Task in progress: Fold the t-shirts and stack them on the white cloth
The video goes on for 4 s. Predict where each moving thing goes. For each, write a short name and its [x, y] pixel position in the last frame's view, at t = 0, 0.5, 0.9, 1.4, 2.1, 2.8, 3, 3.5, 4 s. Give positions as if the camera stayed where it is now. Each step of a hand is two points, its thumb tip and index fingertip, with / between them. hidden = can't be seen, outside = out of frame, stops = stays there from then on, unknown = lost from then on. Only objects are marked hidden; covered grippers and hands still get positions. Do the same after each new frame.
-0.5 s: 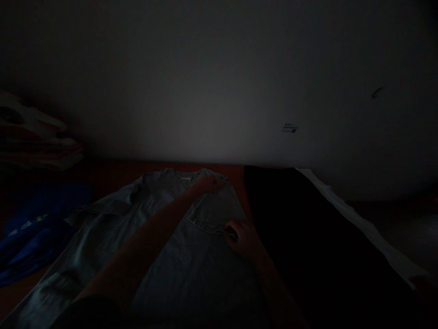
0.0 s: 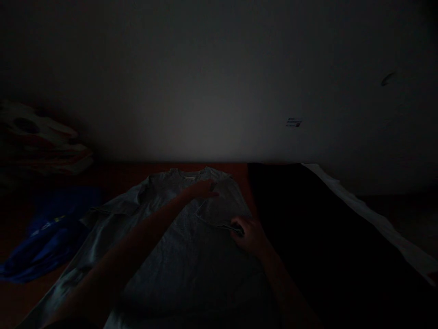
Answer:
gray t-shirt: [181, 251] [182, 252] [183, 252] [185, 253] [186, 252] [180, 249] [177, 249] [170, 255] [173, 253]
right hand: [234, 231]/[230, 226] [233, 231]/[230, 226] [235, 235]/[229, 231] [238, 221]/[233, 221] [229, 232]/[232, 212] [232, 224]/[234, 213] [213, 216]/[215, 209] unknown

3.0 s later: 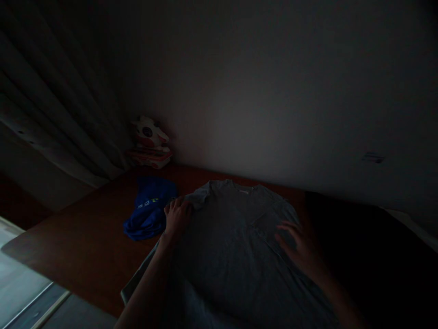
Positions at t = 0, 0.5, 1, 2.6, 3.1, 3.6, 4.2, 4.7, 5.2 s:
left hand: [190, 206]/[191, 204] [201, 209]/[203, 208] [189, 215]/[191, 205] [204, 227]/[210, 225] [203, 212]/[207, 212] [199, 211]/[200, 206] [206, 217]/[209, 209] [208, 221]/[209, 207] [211, 217]/[212, 204]

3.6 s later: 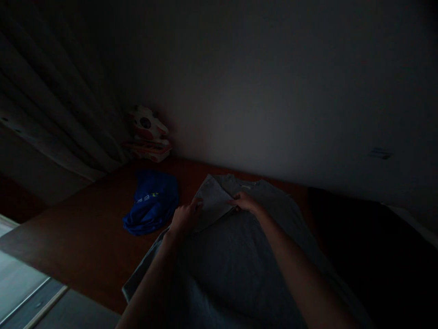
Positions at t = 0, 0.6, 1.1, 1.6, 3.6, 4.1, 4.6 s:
gray t-shirt: [231, 254] [234, 253] [236, 256] [236, 256] [245, 256] [248, 257] [244, 257]
left hand: [200, 206]/[202, 201] [209, 212]/[211, 203] [210, 216]/[211, 202] [213, 212]/[213, 198] unknown
right hand: [225, 204]/[231, 202] [270, 229]/[266, 220] [284, 241]/[287, 224] [283, 234]/[286, 219] [375, 318]/[363, 309] outside [376, 326]/[372, 327]

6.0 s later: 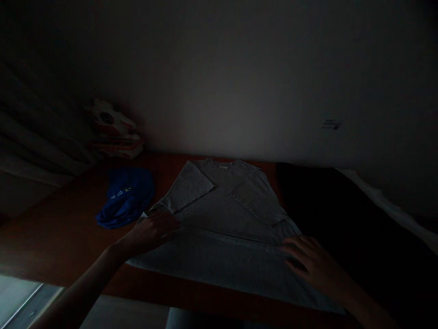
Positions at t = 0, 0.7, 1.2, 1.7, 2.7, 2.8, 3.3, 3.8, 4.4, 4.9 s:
left hand: [171, 230]/[180, 228] [188, 227]/[194, 223] [206, 225]/[207, 228] [205, 225]/[201, 224] [215, 233]/[216, 233] [219, 231]/[221, 232] [216, 228]/[220, 229] [209, 221]/[211, 219] [161, 214]/[158, 206] [160, 214]/[160, 217]
right hand: [289, 258]/[280, 251] [276, 247]/[270, 242] [263, 240]/[261, 245] [260, 240]/[263, 241] [255, 251]/[254, 243] [249, 250]/[248, 235] [249, 240]/[248, 235] [256, 234]/[253, 233] [287, 241]/[293, 239] [294, 245]/[296, 247]

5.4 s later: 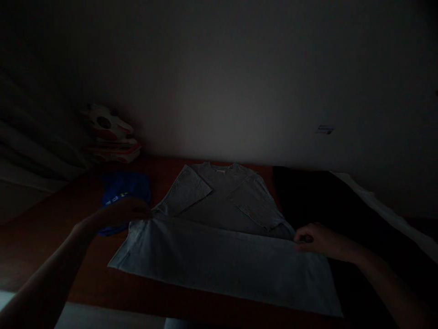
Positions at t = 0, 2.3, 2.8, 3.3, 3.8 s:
left hand: [152, 214]/[147, 216] [178, 176]/[176, 172] [178, 200]/[176, 189] [202, 197]/[198, 186] [179, 194]/[180, 188]
right hand: [294, 246]/[296, 251] [268, 181]/[269, 181] [262, 210]/[270, 199] [245, 200]/[250, 191] [260, 198]/[263, 191]

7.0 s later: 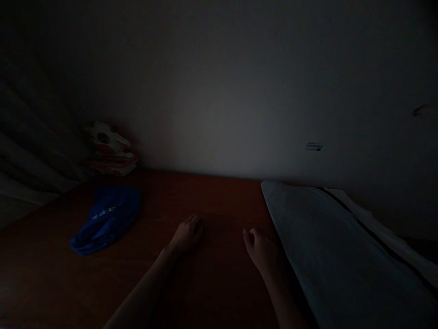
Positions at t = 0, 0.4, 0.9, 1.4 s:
left hand: [202, 224]/[204, 225] [204, 235]/[208, 233] [185, 235]/[189, 228] [135, 226]/[121, 213]
right hand: [246, 231]/[248, 238] [246, 235]/[250, 242] [253, 250]/[250, 242] unknown

